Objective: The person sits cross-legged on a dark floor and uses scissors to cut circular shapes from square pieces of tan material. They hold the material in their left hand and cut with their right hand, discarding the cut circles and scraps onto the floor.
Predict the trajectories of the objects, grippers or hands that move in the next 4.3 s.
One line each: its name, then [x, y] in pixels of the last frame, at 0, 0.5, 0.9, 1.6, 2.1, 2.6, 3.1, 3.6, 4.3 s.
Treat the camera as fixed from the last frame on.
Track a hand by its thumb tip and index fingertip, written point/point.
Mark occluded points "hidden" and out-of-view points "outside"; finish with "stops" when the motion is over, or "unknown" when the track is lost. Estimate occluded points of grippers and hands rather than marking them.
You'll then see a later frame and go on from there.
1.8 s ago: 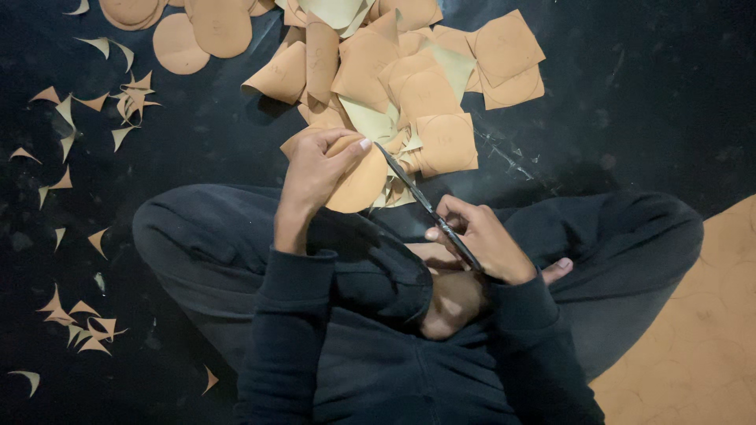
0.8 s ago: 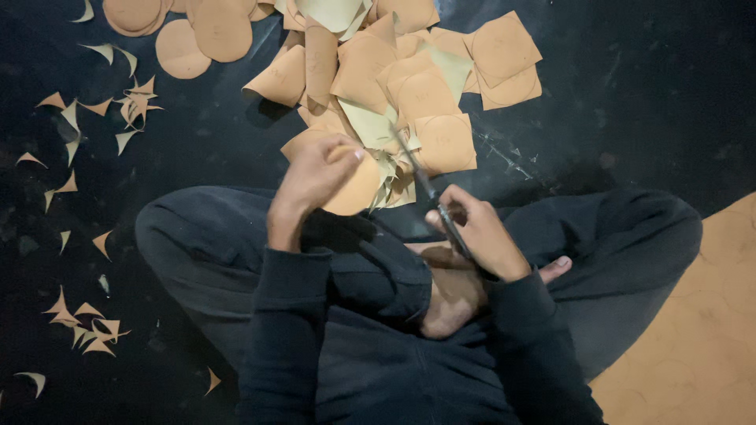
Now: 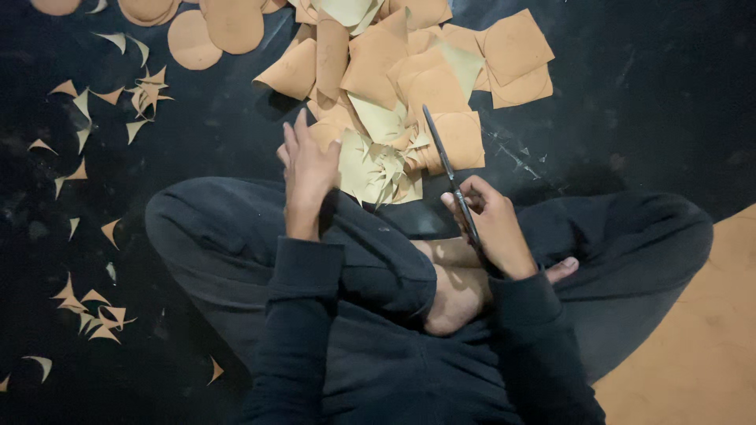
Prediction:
black scissors: [454, 183] [455, 185] [456, 176] [510, 157] [466, 170] [468, 171] [451, 188] [441, 194] [453, 184]
tan square piece with traced circle: [325, 132] [347, 140] [377, 110] [463, 145] [483, 172] [439, 100] [435, 91] [438, 76] [467, 100]
left hand: [336, 144]/[303, 112] [339, 148]/[330, 144] [365, 129]/[349, 103] [438, 184]/[442, 153] [418, 208]/[413, 199] [391, 135]/[379, 113] [393, 132]/[363, 102] [387, 129]/[351, 112] [419, 147]/[396, 129]
right hand: [444, 198]/[455, 208] [445, 199]/[456, 209] [444, 198]/[455, 200] [461, 187]/[485, 174] [444, 194]/[466, 179] [445, 203]/[463, 187] [442, 207]/[432, 199] [432, 208]/[426, 207] [446, 198]/[436, 204]

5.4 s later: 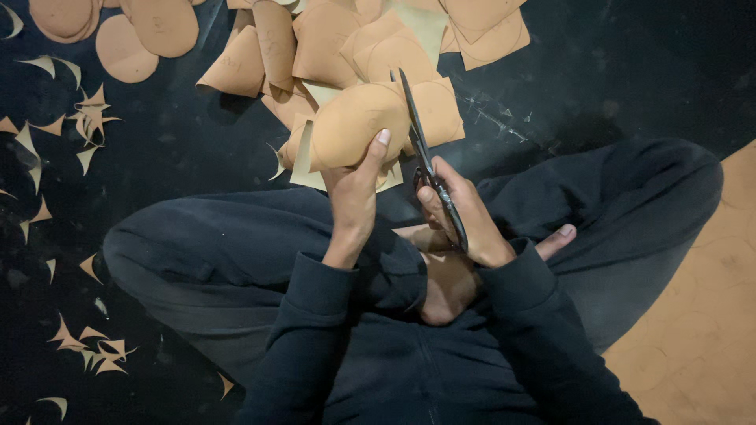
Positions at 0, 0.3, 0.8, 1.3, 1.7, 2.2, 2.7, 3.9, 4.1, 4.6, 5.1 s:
tan square piece with traced circle: [359, 124] [357, 123] [350, 123] [343, 118] [334, 113] [327, 112] [331, 112] [336, 114] [335, 117] [348, 123] [354, 130]
left hand: [387, 134]/[358, 108] [382, 136]/[351, 110] [381, 133]/[336, 113] [352, 129]/[319, 114] [345, 118]/[303, 113] [342, 114]/[317, 106] [345, 112]/[325, 102] [351, 121]/[330, 108] [347, 119]/[331, 112] [364, 128]/[343, 113] [375, 138]/[348, 117]
right hand: [417, 188]/[421, 201] [417, 188]/[426, 201] [418, 185]/[431, 199] [416, 188]/[438, 201] [413, 193]/[437, 201] [409, 196]/[432, 201] [414, 194]/[434, 200] [419, 191]/[442, 197] [422, 188]/[435, 190] stops

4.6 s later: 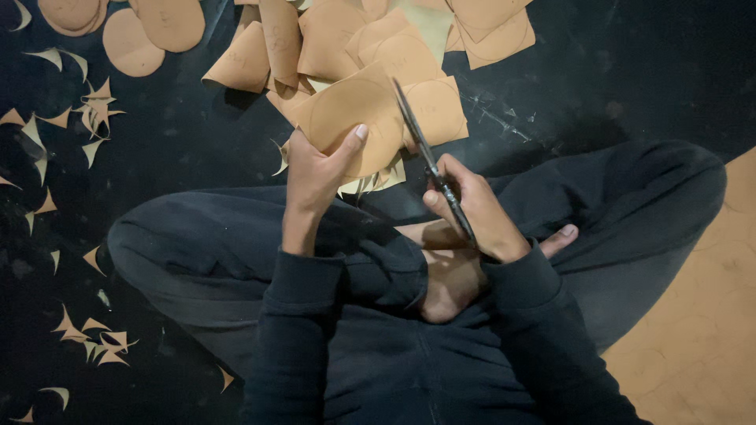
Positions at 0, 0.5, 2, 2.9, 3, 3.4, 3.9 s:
tan square piece with traced circle: [353, 119] [359, 127] [352, 119] [354, 131] [353, 132] [345, 134] [350, 137]
left hand: [369, 124]/[348, 109] [379, 134]/[353, 114] [348, 110]/[332, 96] [351, 123]/[343, 100] [351, 123]/[343, 100] [332, 118]/[326, 93] [343, 127]/[336, 102]
right hand: [422, 190]/[435, 191] [424, 186]/[439, 190] [423, 190]/[450, 192] [424, 192]/[448, 194] stops

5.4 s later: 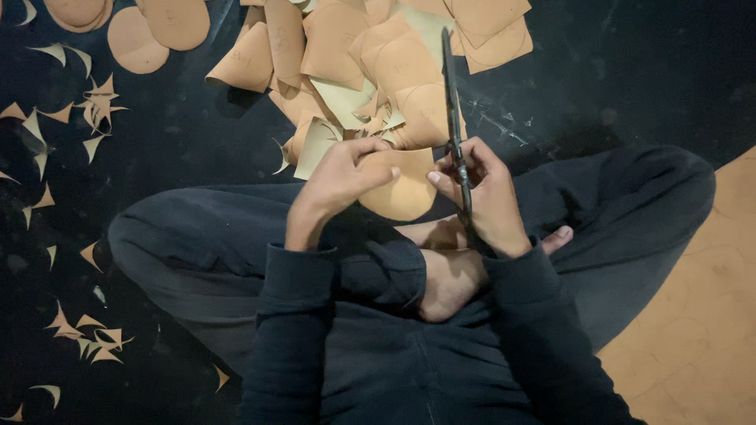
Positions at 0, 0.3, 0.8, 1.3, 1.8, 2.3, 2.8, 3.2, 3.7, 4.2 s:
black scissors: [456, 142] [456, 137] [419, 175] [419, 176] [425, 167] stops
tan square piece with traced circle: [398, 183] [400, 155] [341, 122] [353, 125] [368, 124] [363, 123] [354, 123] [347, 123] [339, 125] [352, 134]
left hand: [395, 177]/[394, 163] [402, 135]/[396, 118] [322, 104]/[304, 89] [342, 108]/[324, 102] [358, 114]/[334, 108] [352, 114]/[329, 108] [345, 109]/[324, 102] [340, 107]/[315, 99] [332, 103]/[308, 91] [354, 115]/[329, 98]
right hand: [429, 176]/[447, 165] [426, 173]/[442, 165] [413, 205]/[411, 183] [424, 207]/[422, 173] [433, 193]/[436, 160] [427, 186]/[425, 165] [417, 189]/[425, 197] [416, 193]/[430, 197] [414, 199]/[435, 198] [418, 192]/[429, 193]

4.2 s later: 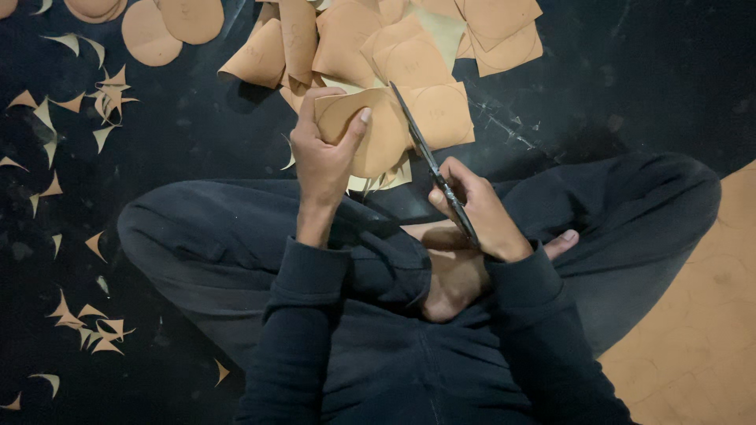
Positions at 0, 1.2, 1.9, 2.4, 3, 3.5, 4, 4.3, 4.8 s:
black scissors: [433, 169] [430, 179] [432, 179] [433, 181] [476, 137] [464, 140] [430, 166] stops
tan square piece with traced circle: [364, 130] [345, 134] [351, 141] [345, 141] [406, 190] [386, 140] [366, 126] [368, 126] [371, 131]
left hand: [366, 111]/[342, 93] [344, 105]/[328, 92] [357, 118]/[340, 89] [352, 118]/[335, 88] [415, 184]/[432, 138] [393, 125]/[383, 110] [363, 108]/[352, 102] [367, 109]/[356, 98] [372, 114]/[359, 101]
right hand: [426, 190]/[436, 192] [419, 203]/[457, 199] [425, 201]/[448, 200] [426, 202]/[454, 200] [433, 175]/[453, 165] [434, 176]/[451, 169] [419, 198]/[427, 161] [433, 205]/[422, 185] [429, 202]/[426, 196]

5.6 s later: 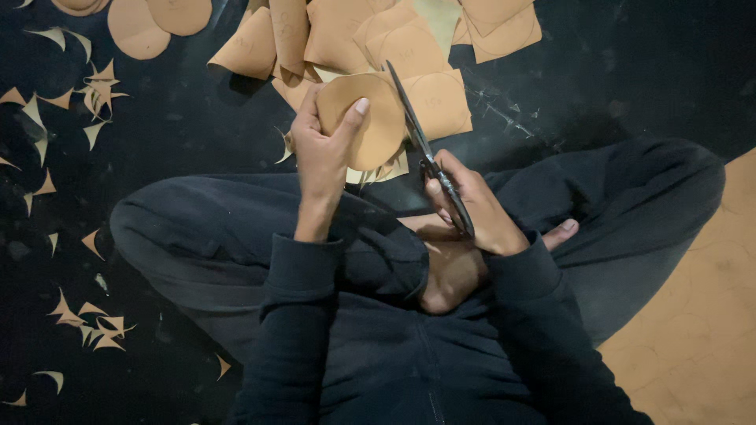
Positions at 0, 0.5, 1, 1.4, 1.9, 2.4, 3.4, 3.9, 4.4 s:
black scissors: [428, 157] [425, 162] [424, 169] [417, 172] [419, 175] [418, 179] [422, 176] [429, 161] [426, 158]
tan square piece with traced circle: [361, 120] [352, 121] [339, 125] [331, 130] [331, 139] [328, 148] [332, 152] [341, 181] hidden
left hand: [359, 101]/[342, 90] [350, 103]/[334, 85] [343, 105]/[331, 87] [337, 113]/[321, 86] [342, 123]/[330, 98] [346, 138]/[334, 93] [348, 145]/[339, 95] [355, 168]/[361, 147] [321, 127]/[300, 108]
right hand: [425, 179]/[429, 194] [421, 185]/[437, 191] [417, 191]/[451, 193] [413, 198]/[447, 198] [415, 198]/[448, 198] [415, 201]/[440, 202] [418, 202]/[441, 201] [418, 182]/[443, 186] [416, 176]/[439, 181]

